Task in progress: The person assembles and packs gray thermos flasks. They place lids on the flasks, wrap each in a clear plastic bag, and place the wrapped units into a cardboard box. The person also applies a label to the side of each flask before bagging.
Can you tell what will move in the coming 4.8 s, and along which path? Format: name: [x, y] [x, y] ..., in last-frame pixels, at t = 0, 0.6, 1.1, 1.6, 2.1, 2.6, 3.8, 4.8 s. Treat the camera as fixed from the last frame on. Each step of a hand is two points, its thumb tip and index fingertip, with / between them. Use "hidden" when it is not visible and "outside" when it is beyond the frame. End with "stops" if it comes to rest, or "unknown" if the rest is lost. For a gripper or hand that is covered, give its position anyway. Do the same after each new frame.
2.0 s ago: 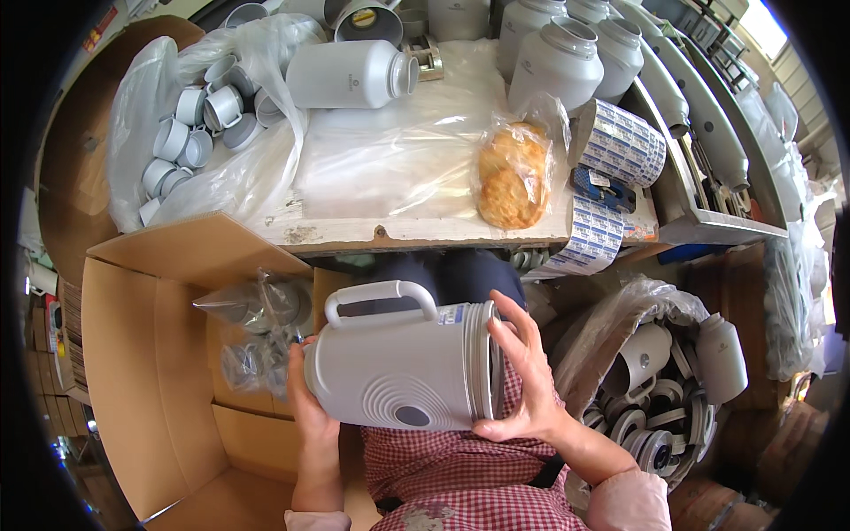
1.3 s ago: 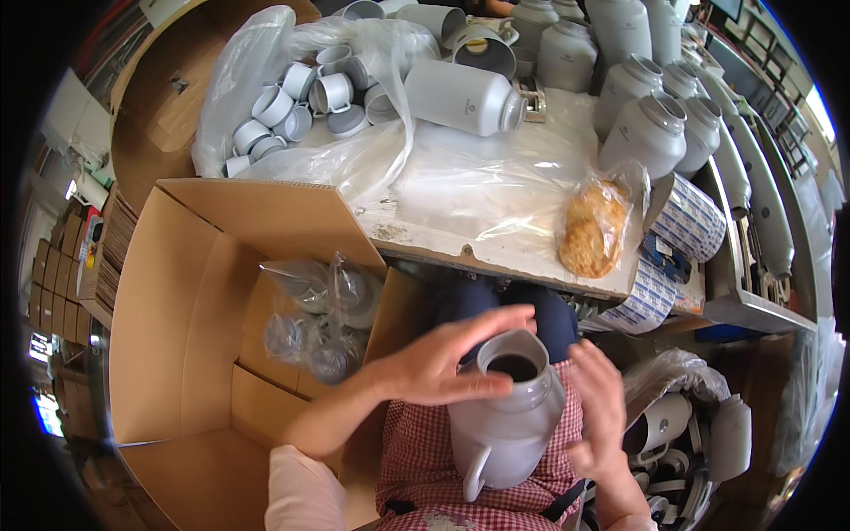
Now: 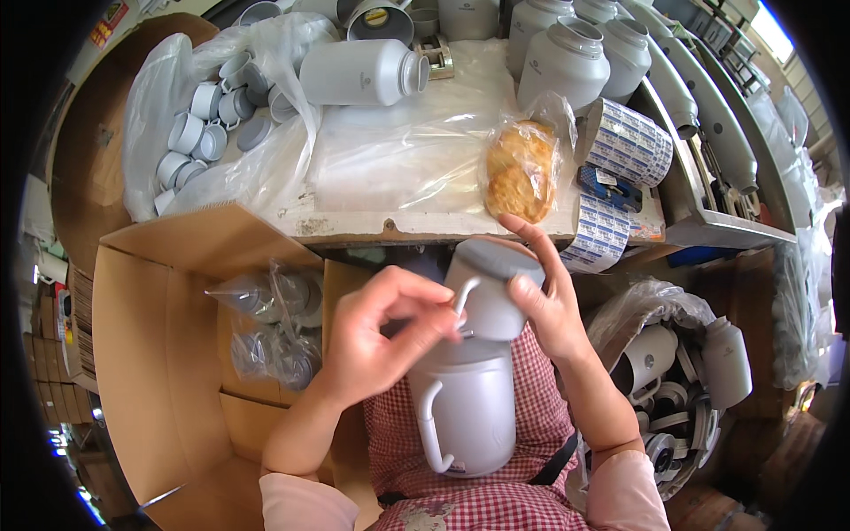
gray thermos flask: [462, 398] [461, 403] [463, 406] [459, 404] [459, 404] [459, 404] [212, 293] [228, 296]
gray cup lid with handle: [491, 288] [454, 314] [458, 321] [445, 321] [445, 321] [445, 321] [206, 283] hidden
clear plastic bag: hidden hidden [396, 162] [397, 170] [404, 205] [435, 361] [202, 290] [227, 295]
left hand: [428, 308]/[428, 291] [395, 310]/[441, 276] [409, 291]/[442, 296] [384, 199]/[393, 189] [333, 230]/[347, 252] [404, 464]/[407, 470] [244, 330]/[245, 332] [237, 309]/[240, 314]
right hand: [509, 275]/[509, 215] [479, 289]/[454, 280] [423, 181]/[437, 175] [426, 132]/[427, 147] [497, 173]/[495, 219] [516, 457]/[510, 450] [569, 404]/[573, 409] [571, 384]/[570, 388]

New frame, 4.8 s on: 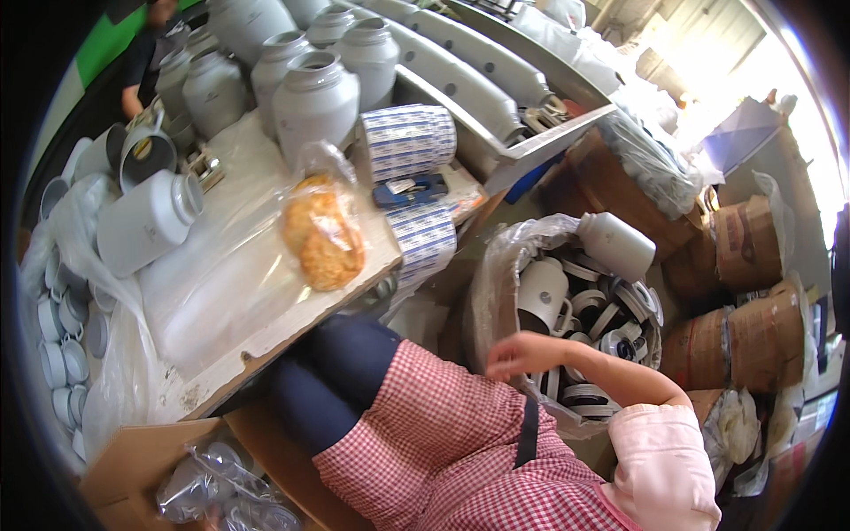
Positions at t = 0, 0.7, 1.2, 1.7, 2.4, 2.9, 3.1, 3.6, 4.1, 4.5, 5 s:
gray thermos flask: [616, 246] [539, 271] [373, 460] [396, 442] [415, 449] [414, 451] [416, 451] [399, 416] [405, 471] [416, 459] [335, 464]
round gray threaded base cap: hidden hidden hidden hidden hidden hidden hidden hidden [593, 255] [570, 268] [448, 378]
small blue and white label: hidden hidden hidden [443, 244] [405, 404] [401, 406] [400, 407] [436, 422] [473, 436] [479, 427] [364, 393]
left hand: [200, 500]/[205, 502] [235, 479]/[239, 456] [256, 426]/[296, 471] [308, 421]/[335, 447] [381, 441]/[373, 427] [383, 438]/[375, 425] [385, 434]/[375, 425] [417, 510]/[356, 475] [322, 461]/[322, 452] [338, 445]/[349, 457] [239, 497]/[253, 473]
right hand: [494, 367]/[497, 370] [611, 273]/[601, 271] [445, 254]/[454, 252] [457, 242]/[455, 235] [409, 406]/[408, 400] [403, 412]/[403, 407] [405, 417]/[403, 405] [423, 336]/[417, 356] [578, 287]/[583, 272] [577, 294]/[586, 275] [473, 421]/[439, 357]

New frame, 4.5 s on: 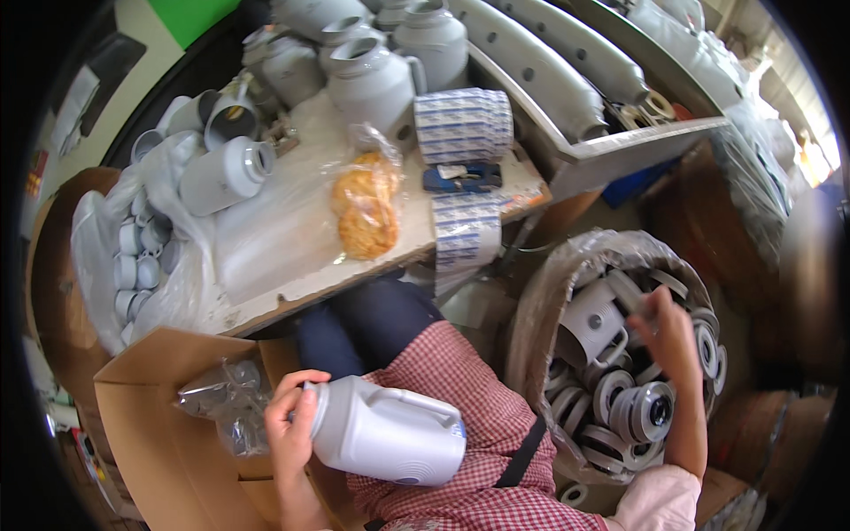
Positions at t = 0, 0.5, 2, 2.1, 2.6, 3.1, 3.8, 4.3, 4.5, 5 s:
gray thermos flask: [385, 431] [329, 408] [345, 401] [345, 396] [349, 409] [369, 416] [363, 405] [374, 437] [377, 436] [378, 444]
round gray threaded base cap: [630, 297] [436, 371] [417, 418] [384, 402] [449, 385] hidden hidden hidden hidden hidden
gray cup lid with handle: [171, 256] [171, 256] [171, 256] [171, 256] [171, 256] [171, 256] [147, 242] [333, 350] [336, 357] [330, 374]
small blue and white label: [458, 429] [376, 358] [374, 395] [393, 389] hidden hidden hidden [395, 498] [394, 496] hidden
left hand: [312, 390]/[322, 404] [236, 404]/[257, 390] [257, 386]/[283, 373] [251, 387]/[277, 373] [238, 433]/[259, 404] [188, 285]/[190, 282] [160, 255]/[144, 230] [318, 310]/[329, 325] [289, 343]/[324, 333] [294, 380]/[328, 350]
right hand: [628, 329]/[644, 310] [444, 421]/[440, 348] [432, 480]/[392, 383] [413, 464]/[384, 364] [431, 379]/[426, 353] [356, 387]/[347, 349] [353, 340]/[359, 341] [340, 333]/[341, 293] [349, 327]/[344, 314] [353, 356]/[352, 337]

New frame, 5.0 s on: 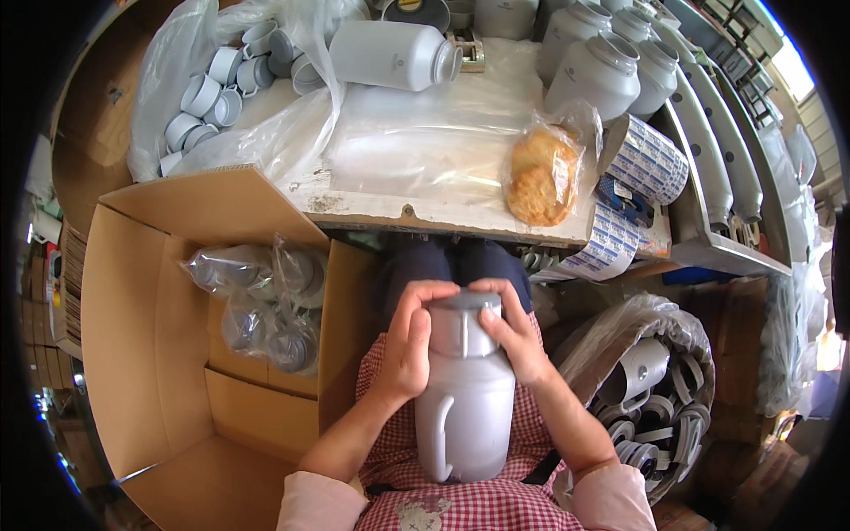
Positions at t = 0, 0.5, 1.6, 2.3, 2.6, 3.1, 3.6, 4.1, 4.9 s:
gray thermos flask: [465, 412] [458, 392] [458, 392] [488, 402] [225, 377] [185, 333] [192, 328] [202, 321] [202, 321]
gray thermos flask: [717, 194] [717, 194] [717, 194] hidden hidden hidden [712, 186] [782, 202] [445, 374]
gray cup lid with handle: [465, 323] [453, 302] [453, 302] [474, 313] [279, 326] hidden hidden hidden hidden
clear plastic bag: [425, 149] [413, 142] [429, 238] [495, 376] [240, 360] [186, 330] [192, 326] [200, 320] [200, 320]
left hand: [417, 312]/[451, 292] [408, 254]/[438, 278] [353, 297]/[367, 317] [423, 448]/[437, 445] [184, 371]/[183, 353] [235, 312]/[234, 311] [224, 300]/[224, 297] [303, 294]/[307, 290] [330, 305]/[395, 339]
right hand: [481, 312]/[473, 289] [421, 174]/[435, 161] [511, 261]/[512, 296] [568, 462]/[567, 461] [572, 378]/[570, 383] [558, 371]/[555, 377] [707, 219]/[736, 204] [763, 268]/[786, 244] [562, 371]/[562, 362]

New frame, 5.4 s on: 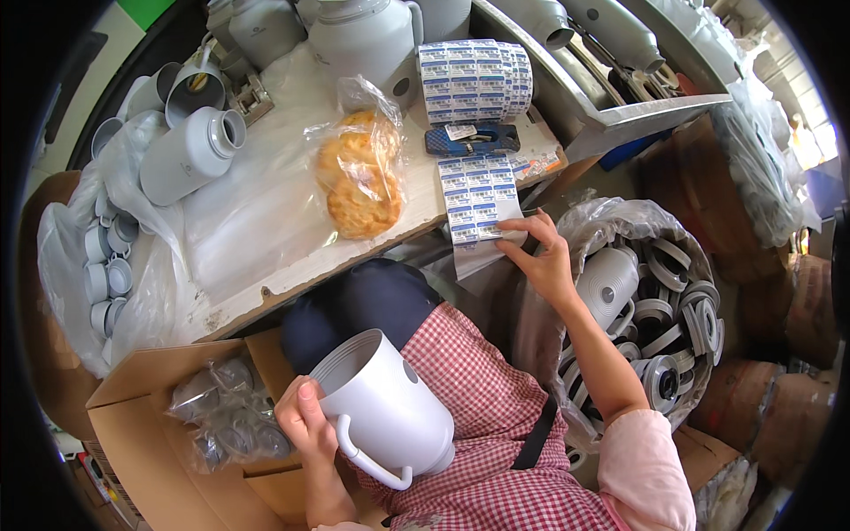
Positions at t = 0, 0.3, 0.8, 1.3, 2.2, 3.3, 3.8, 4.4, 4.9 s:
gray thermos flask: [385, 409] [354, 414] [355, 461] [354, 458] [413, 470] [348, 458] [318, 430] [336, 424] [327, 404]
round gray threaded base cap: hidden hidden hidden hidden hidden [481, 340] [399, 410] [472, 401] [448, 382]
small blue and white label: [490, 232] [502, 263] [393, 398] [377, 393] hidden [427, 412] [355, 351] [447, 436] [425, 384]
left hand: [301, 381]/[318, 408] [295, 397]/[319, 406] [355, 410]/[348, 401] [361, 409]/[350, 401] outside/[270, 490] [257, 442]/[272, 450] [253, 398]/[272, 385] [241, 403]/[265, 390] [231, 396]/[254, 366]
right hand: [503, 248]/[503, 231] [513, 273]/[514, 264] [401, 394]/[396, 386] [382, 394]/[381, 388] [433, 338]/[423, 358] [470, 356]/[477, 289] [417, 464]/[386, 340] [466, 419]/[453, 329] [460, 454]/[441, 309]

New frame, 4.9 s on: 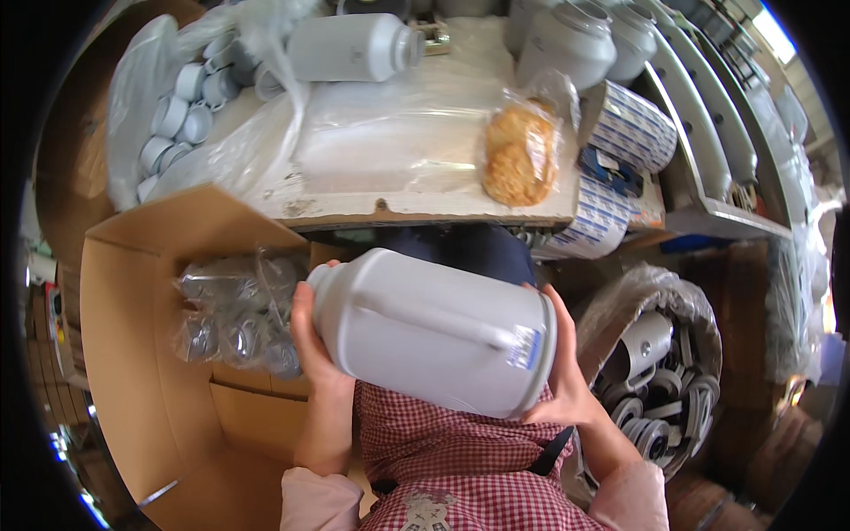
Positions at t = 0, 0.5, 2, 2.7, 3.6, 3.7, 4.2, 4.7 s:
gray thermos flask: [432, 332] [434, 365] [447, 345] [452, 381] [458, 402] [458, 403] [451, 417] [437, 383]
round gray threaded base cap: [543, 353] [542, 394] hidden hidden hidden hidden hidden hidden
gray cup lid with handle: hidden hidden [237, 71] [503, 209] [456, 305] [455, 304] [447, 330] [433, 294]
small blue and white label: [525, 348] [535, 403] hidden [471, 457] hidden hidden hidden hidden
left hand: [294, 287]/[335, 268] [299, 311]/[336, 287] [232, 95]/[236, 93] [411, 284]/[403, 253] [435, 348]/[411, 262] [427, 342]/[419, 255] [421, 332]/[425, 303] [374, 236]/[388, 246]
right hand: [537, 422]/[550, 291] [536, 363]/[525, 299] [497, 258]/[469, 290] [500, 252]/[493, 177] [478, 307]/[466, 265] [476, 307]/[464, 265] [462, 324]/[457, 295] [397, 150]/[409, 142]

